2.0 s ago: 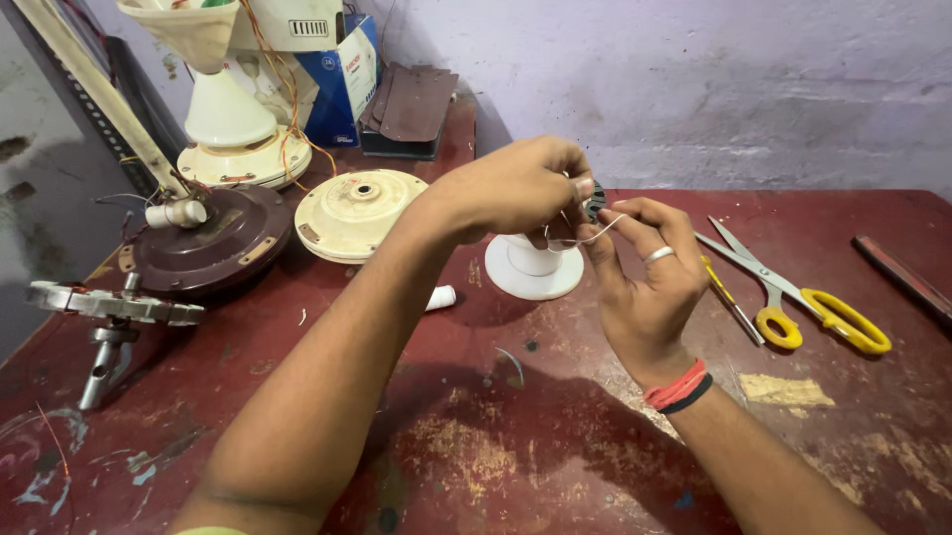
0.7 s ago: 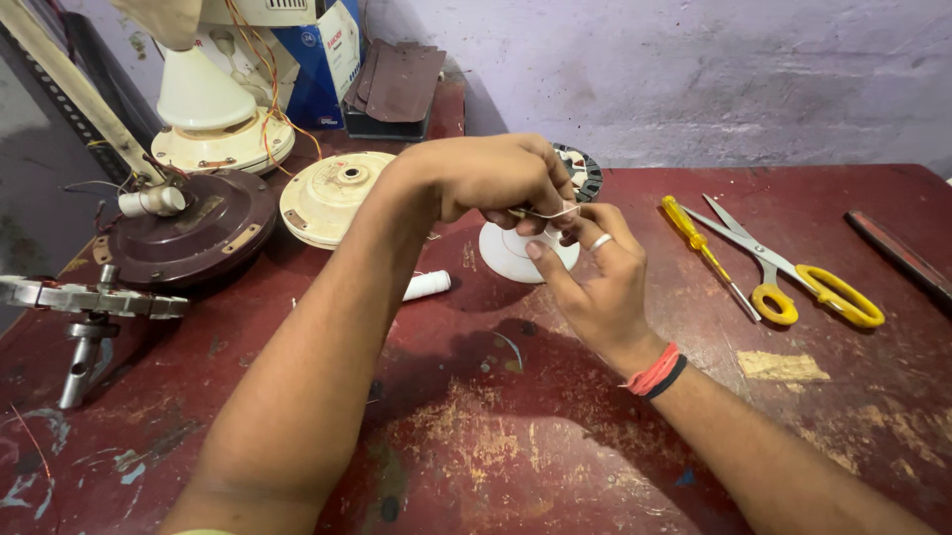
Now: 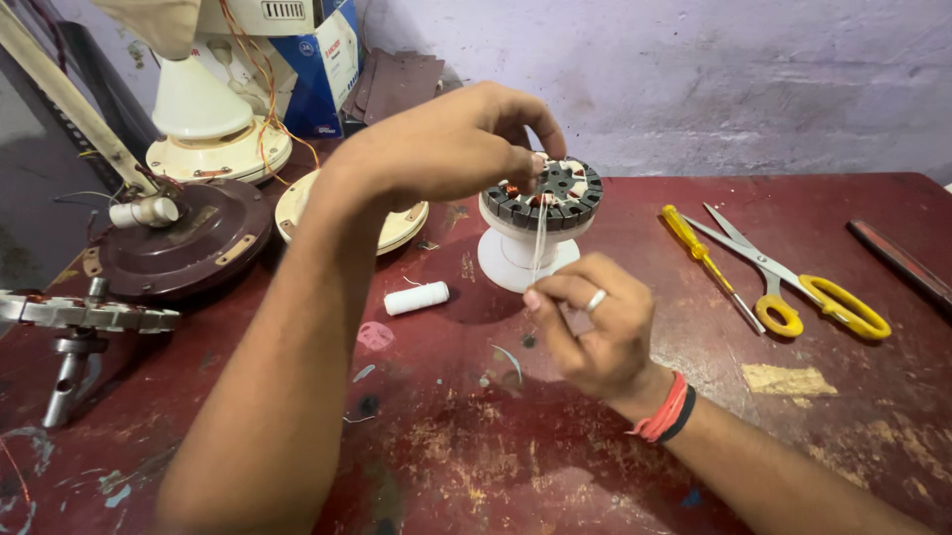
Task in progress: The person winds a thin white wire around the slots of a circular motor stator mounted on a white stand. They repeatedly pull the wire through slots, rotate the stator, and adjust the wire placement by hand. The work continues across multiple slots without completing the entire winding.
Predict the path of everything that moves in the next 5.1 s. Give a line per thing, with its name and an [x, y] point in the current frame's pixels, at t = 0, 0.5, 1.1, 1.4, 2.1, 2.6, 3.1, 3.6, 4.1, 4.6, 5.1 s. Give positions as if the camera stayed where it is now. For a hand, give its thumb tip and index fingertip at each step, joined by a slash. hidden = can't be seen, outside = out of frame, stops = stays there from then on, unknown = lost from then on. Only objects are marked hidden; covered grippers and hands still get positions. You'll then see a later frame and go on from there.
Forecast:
thin white wire: [538, 245] [524, 297] [499, 359] [499, 363] [553, 246] [531, 256] [549, 233] [541, 249] stops
left hand: [531, 168]/[553, 164] [548, 240]/[499, 258] [487, 264]/[488, 262] [502, 297]/[494, 306] [564, 400]/[530, 390] [518, 205]/[472, 200] [529, 195]/[501, 210] [532, 207]/[501, 220] [534, 210]/[498, 217] [535, 204]/[497, 208] [536, 201]/[498, 208]
right hand: [535, 287]/[534, 297] [515, 381]/[522, 383] [482, 487]/[503, 472] [564, 390]/[541, 381] [556, 256]/[541, 276] [509, 295]/[506, 293] [566, 263]/[579, 299] [524, 275]/[558, 320] [505, 287]/[570, 307] [503, 279]/[565, 310] [503, 274]/[562, 313]

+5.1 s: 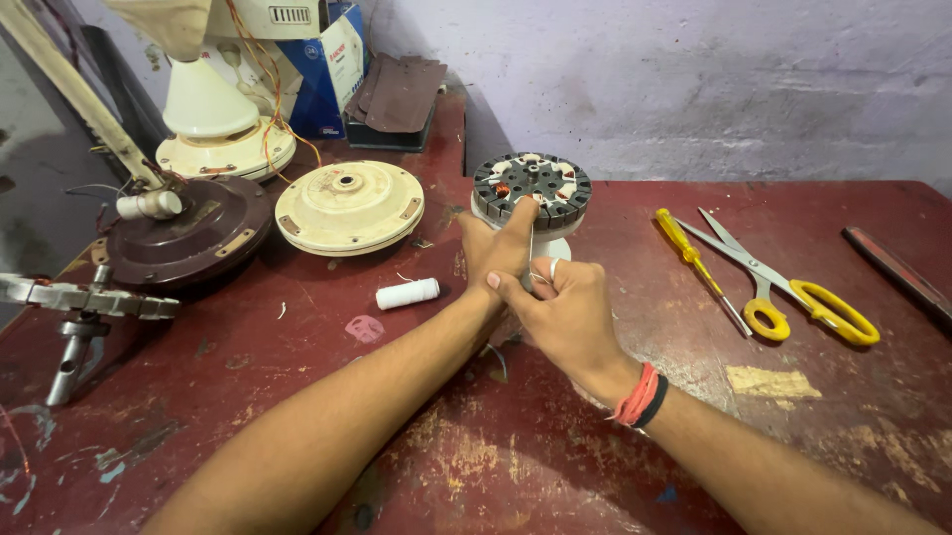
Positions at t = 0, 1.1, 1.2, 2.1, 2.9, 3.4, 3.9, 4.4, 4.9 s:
thin white wire: [531, 250] [541, 238] [551, 235] [633, 251] [631, 261] [576, 254] [606, 302] [605, 301] [566, 206]
left hand: [532, 203]/[497, 210] [517, 233]/[517, 197] [534, 252]/[536, 222] [602, 295]/[594, 290] [620, 323]/[607, 321] [646, 355]/[619, 350] [688, 505]/[692, 486] [676, 466]/[723, 462] [537, 217]/[535, 205]
right hand: [497, 274]/[553, 313] [518, 276]/[543, 284] [535, 257]/[551, 266] [659, 191]/[651, 197] [654, 165]/[656, 164] [619, 194]/[617, 204] [578, 244]/[574, 248] [593, 205]/[595, 219] [577, 210]/[581, 195]

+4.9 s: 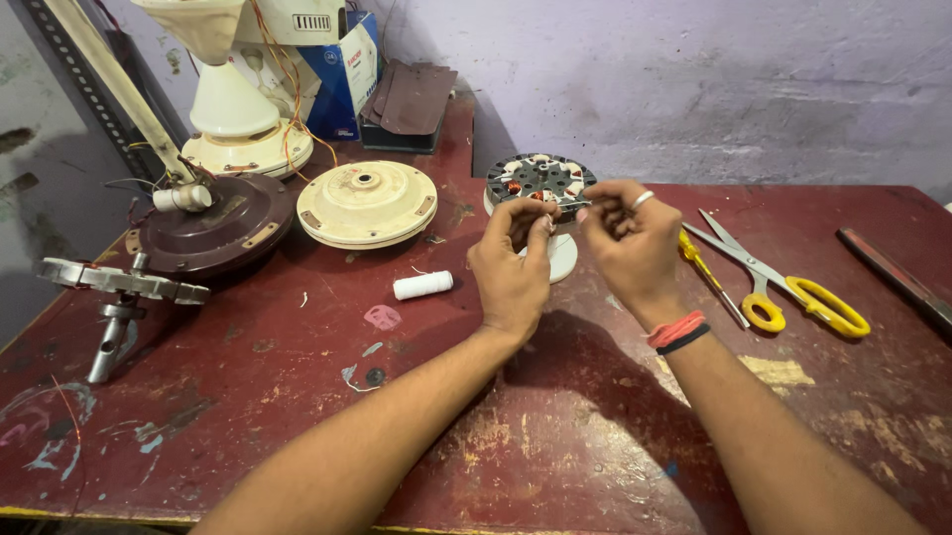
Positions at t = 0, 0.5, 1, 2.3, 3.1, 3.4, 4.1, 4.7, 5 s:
thin white wire: [571, 205] [551, 215] [527, 222] [528, 228] [561, 214] [565, 204] [565, 216] [559, 211] [559, 208]
left hand: [544, 215]/[542, 204] [544, 213]/[525, 211] [529, 223]/[512, 218] [528, 191]/[526, 182] [542, 238]/[535, 182] [508, 240]/[539, 182] [519, 244]/[541, 193] [515, 227]/[533, 177] [518, 231]/[540, 180]
right hand: [582, 210]/[586, 195] [557, 219]/[554, 202] [546, 230]/[534, 220] [535, 226]/[539, 224] [589, 194]/[586, 196] [596, 190]/[589, 194] [599, 188]/[590, 197] [591, 190]/[585, 196] [585, 191]/[582, 191]

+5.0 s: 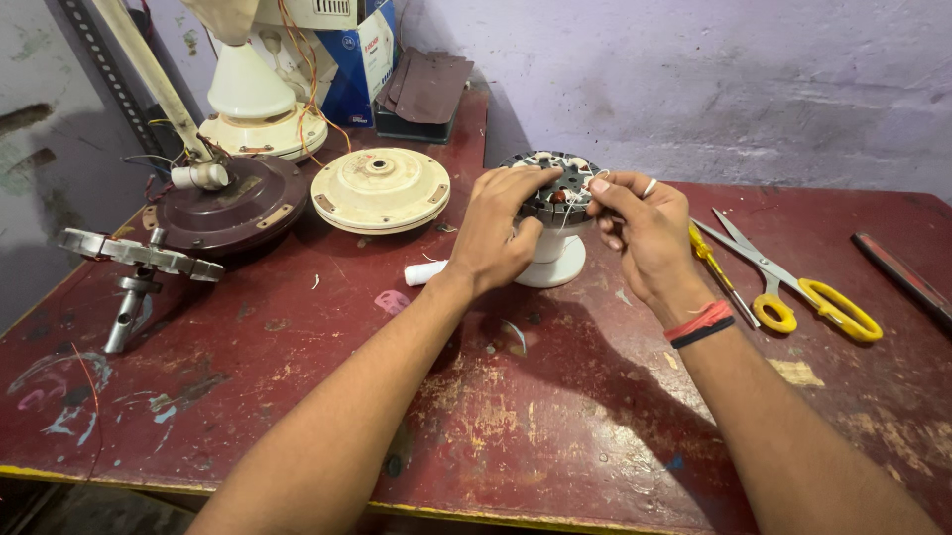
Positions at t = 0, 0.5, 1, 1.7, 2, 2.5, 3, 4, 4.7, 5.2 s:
thin white wire: [573, 202] [568, 204] [578, 204] [576, 198] [578, 189] [584, 187] [574, 190] [583, 210] [562, 211] [588, 217]
left hand: [530, 224]/[554, 173] [534, 224]/[558, 176] [535, 226]/[559, 178] [535, 223]/[558, 181] [560, 222]/[568, 187] [562, 206]/[556, 201] [519, 193]/[516, 198] [543, 179]/[541, 185] [545, 190]/[544, 192] [541, 183]/[547, 176]
right hand: [600, 186]/[596, 186] [593, 187]/[590, 184] [599, 190]/[598, 185] [606, 178]/[605, 177] [604, 182]/[599, 180] [613, 185]/[600, 179] [604, 178]/[595, 173] [590, 188]/[586, 183] [575, 195]/[581, 181] [590, 187]/[593, 203]

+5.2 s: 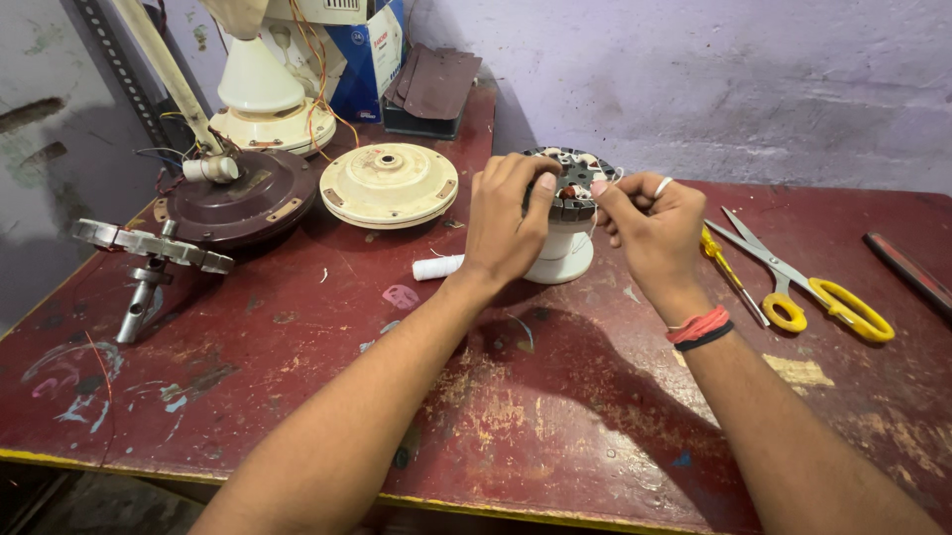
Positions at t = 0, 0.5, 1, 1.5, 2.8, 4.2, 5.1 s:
left hand: [549, 179]/[556, 172] [554, 199]/[564, 179] [562, 221]/[580, 197] [547, 210]/[565, 185] [546, 207]/[562, 161] [541, 204]/[552, 153] [544, 179]/[539, 141]
right hand: [599, 184]/[601, 200] [610, 182]/[611, 200] [610, 179]/[611, 198] [607, 178]/[609, 196] [582, 194]/[585, 202] [626, 241]/[629, 248] [617, 200]/[608, 207]

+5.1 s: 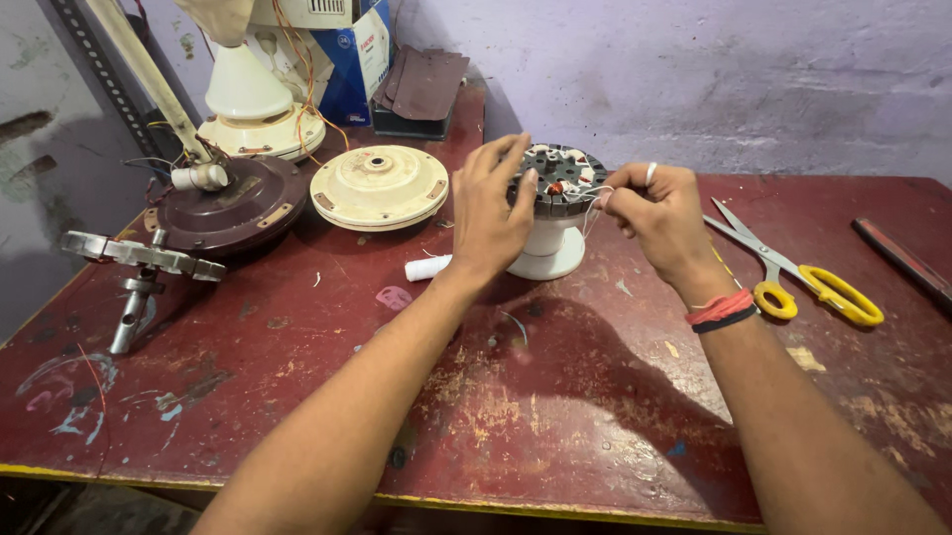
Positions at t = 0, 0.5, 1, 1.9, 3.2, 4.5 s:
thin white wire: [591, 201] [587, 207] [577, 188] [589, 193] [564, 190] [582, 199]
left hand: [533, 176]/[527, 138] [501, 152]/[497, 144] [542, 159]/[540, 155] [567, 179]/[563, 171] [532, 189]/[547, 155] [569, 213]/[574, 182]
right hand: [607, 194]/[598, 202] [613, 201]/[606, 204] [605, 194]/[595, 191] [600, 165]/[599, 221] [602, 167]/[583, 185] [606, 201]/[610, 214]

